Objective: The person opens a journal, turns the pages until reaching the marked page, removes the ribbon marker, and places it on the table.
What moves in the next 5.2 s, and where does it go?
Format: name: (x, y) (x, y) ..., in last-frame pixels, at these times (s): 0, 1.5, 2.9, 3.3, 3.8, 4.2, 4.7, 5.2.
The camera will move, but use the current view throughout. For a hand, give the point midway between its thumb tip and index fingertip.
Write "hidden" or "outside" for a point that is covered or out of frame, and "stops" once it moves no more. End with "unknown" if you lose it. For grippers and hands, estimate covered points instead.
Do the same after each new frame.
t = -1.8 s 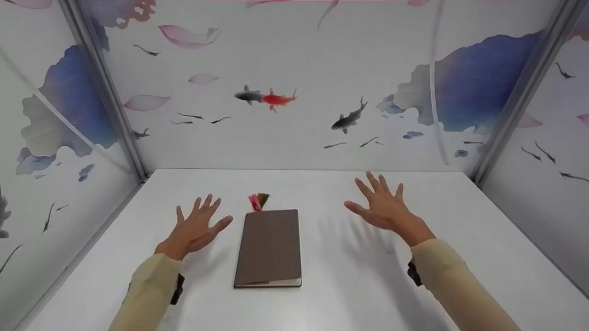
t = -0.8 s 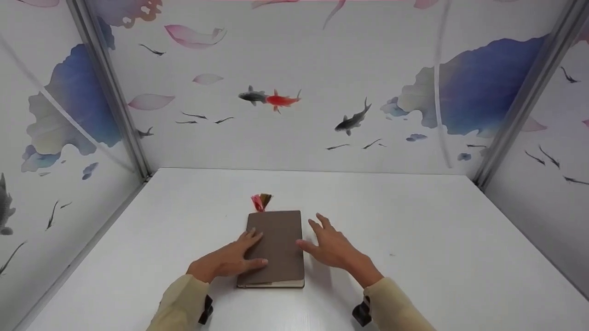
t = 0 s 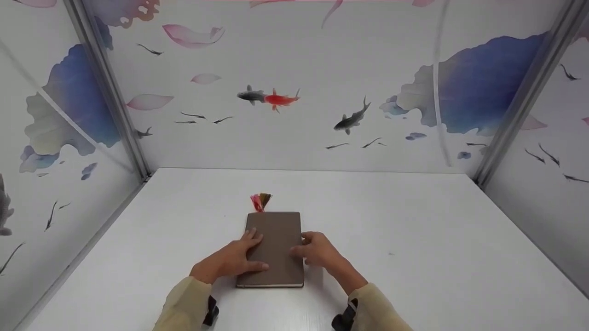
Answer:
brown hardcover journal: (271, 249) (268, 247) (244, 248) stops
left hand: (271, 250) (265, 237) (232, 263) (252, 254) stops
right hand: (300, 242) (286, 225) unknown

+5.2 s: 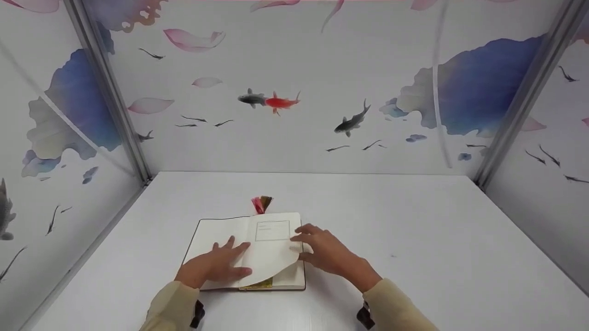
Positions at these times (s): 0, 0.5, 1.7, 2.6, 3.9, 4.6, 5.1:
yellow bookmark with red tassel: (260, 284) (260, 284) (260, 284) (260, 284) (260, 284) (261, 251) (264, 255)
left hand: (256, 257) (255, 257) (232, 259) (195, 217) (227, 254) (241, 256) (244, 257)
right hand: (299, 250) (304, 230) (281, 218) (252, 246) (243, 264) (264, 242) (273, 247)

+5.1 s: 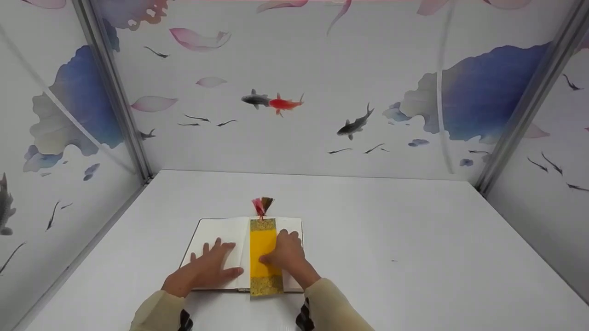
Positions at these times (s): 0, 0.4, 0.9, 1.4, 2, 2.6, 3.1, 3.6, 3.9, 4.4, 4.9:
yellow bookmark with red tassel: (265, 257) (275, 259) (296, 242) (343, 204) (349, 236) (352, 249) (350, 249) stops
right hand: (274, 248) (284, 252) (302, 231) (353, 196) (361, 228) (363, 244) (359, 244) (330, 237) (309, 237) (303, 237) (301, 243)

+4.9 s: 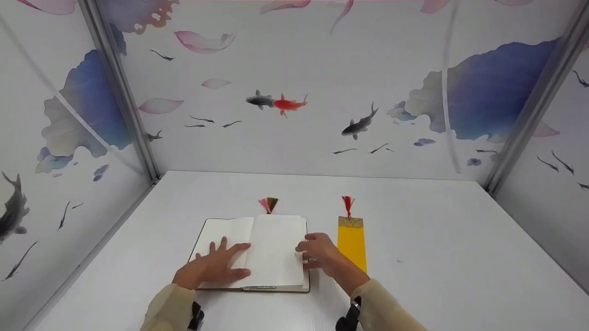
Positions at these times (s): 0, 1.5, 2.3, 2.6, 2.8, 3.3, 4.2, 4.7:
cream bookmark with olive tassel: hidden (261, 267) (261, 267) (261, 267) (261, 267) (261, 267) (264, 255) (279, 254)
left hand: (255, 257) (222, 260) (198, 226) (197, 223) (195, 223) (210, 234) (231, 262) (239, 257)
right hand: (305, 242) (292, 223) (254, 243) (250, 252) (248, 259) (242, 271) (272, 250) (284, 255)

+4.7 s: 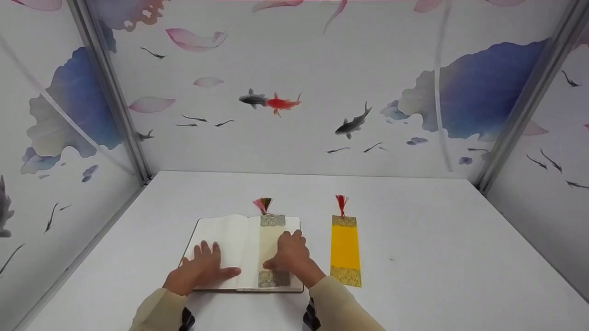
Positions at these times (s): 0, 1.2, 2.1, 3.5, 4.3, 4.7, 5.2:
cream bookmark with olive tassel: (273, 251) (309, 219) (372, 230) (373, 251) stops
left hand: (233, 257) (249, 258) unknown
right hand: (279, 255) (320, 214) (384, 223) (333, 217) (276, 256) (265, 277) (268, 280)

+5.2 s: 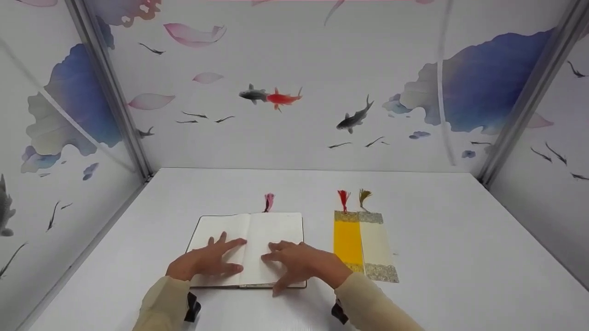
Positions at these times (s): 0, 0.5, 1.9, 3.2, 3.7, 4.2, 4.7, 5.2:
left hand: (250, 254) (251, 254) (221, 268) (207, 244) (233, 257) (233, 261) unknown
right hand: (271, 276) (290, 253) (280, 217) (244, 262) (250, 264) (272, 276) (280, 273) (296, 236)

